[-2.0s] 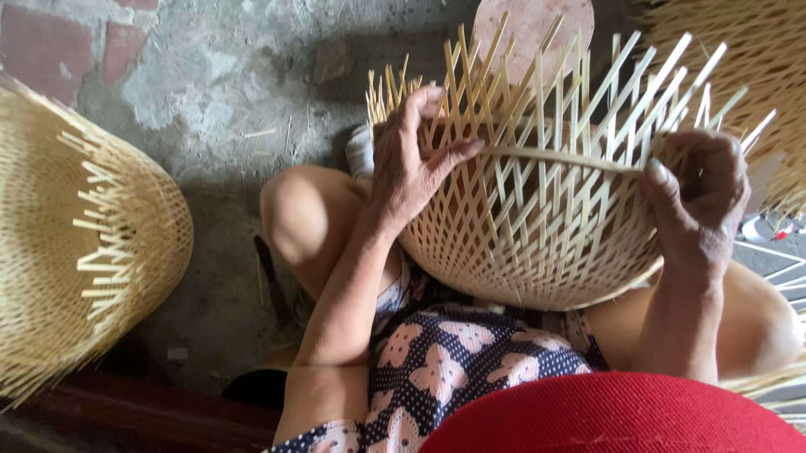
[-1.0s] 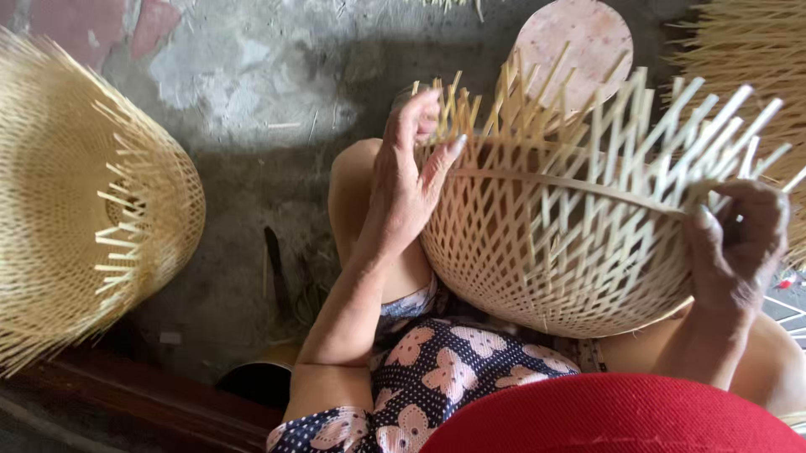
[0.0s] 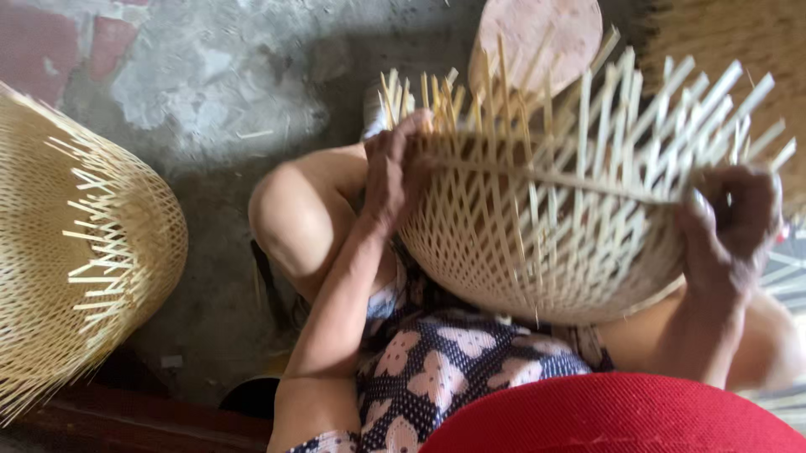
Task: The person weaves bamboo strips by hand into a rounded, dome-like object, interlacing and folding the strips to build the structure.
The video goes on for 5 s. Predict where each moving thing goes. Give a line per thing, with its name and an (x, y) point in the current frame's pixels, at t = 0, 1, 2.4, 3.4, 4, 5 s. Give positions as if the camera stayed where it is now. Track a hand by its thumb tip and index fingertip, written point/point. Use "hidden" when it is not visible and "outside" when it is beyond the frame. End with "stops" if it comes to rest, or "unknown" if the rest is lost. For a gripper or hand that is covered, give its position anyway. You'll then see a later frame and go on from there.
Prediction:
dome-shaped woven bamboo basket with a hoop band: (554, 208) (556, 217) (568, 215) (560, 219) stops
left hand: (439, 157)/(422, 114) (554, 154)/(556, 121) (572, 159)/(578, 146) (560, 149)/(568, 128) (556, 149)/(548, 136) (536, 138)/(527, 101)
right hand: (688, 189)/(713, 187) (644, 197)/(680, 180) (595, 163)/(590, 135) (570, 156)/(591, 135) (559, 168)/(583, 143) (553, 162)/(568, 146)

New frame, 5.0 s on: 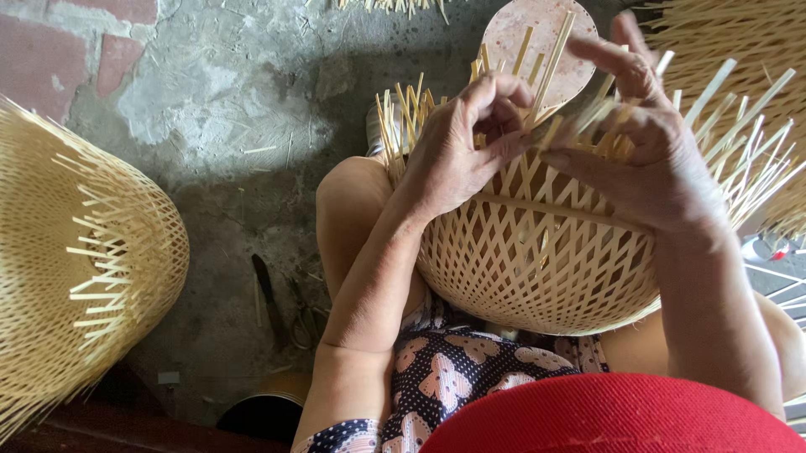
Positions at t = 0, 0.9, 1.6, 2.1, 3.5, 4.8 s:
dome-shaped woven bamboo basket with a hoop band: (548, 221) (546, 222) (537, 218) (528, 217) (539, 211) (551, 220)
left hand: (527, 141)/(518, 106) (534, 145)/(532, 123) (532, 144)/(522, 131) (535, 141)/(532, 127) (516, 115)/(520, 73) (544, 144)/(545, 84)
right hand: (544, 164)/(558, 149) (547, 172)/(554, 130) (531, 158)/(543, 115) (530, 180)/(545, 142) (543, 161)/(547, 121) (578, 137)/(583, 74)

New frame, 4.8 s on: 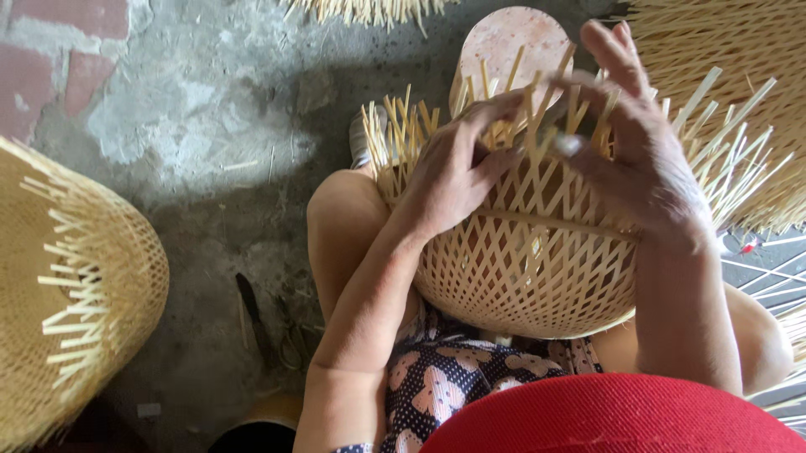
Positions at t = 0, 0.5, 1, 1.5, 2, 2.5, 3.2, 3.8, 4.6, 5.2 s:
dome-shaped woven bamboo basket with a hoop band: (535, 226) (545, 227) (544, 233) (538, 232) (530, 235) (531, 231) (520, 229) (520, 231) (527, 235) (534, 231)
left hand: (524, 154)/(523, 97) (518, 153)/(518, 137) (506, 150)/(502, 127) (510, 161)/(517, 136) (493, 196)/(503, 132) (472, 190)/(478, 157) (485, 156)/(487, 105) (507, 184)/(512, 134) (505, 177)/(531, 139) (534, 182)/(535, 131)
right hand: (555, 146)/(557, 86) (572, 234)/(582, 220) (549, 184)/(575, 173) (546, 200)/(562, 165) (524, 217)/(535, 175) (510, 221)/(525, 201) (519, 217)/(528, 192) (534, 202)/(542, 186) (558, 193)/(566, 176) (585, 183)/(583, 178)

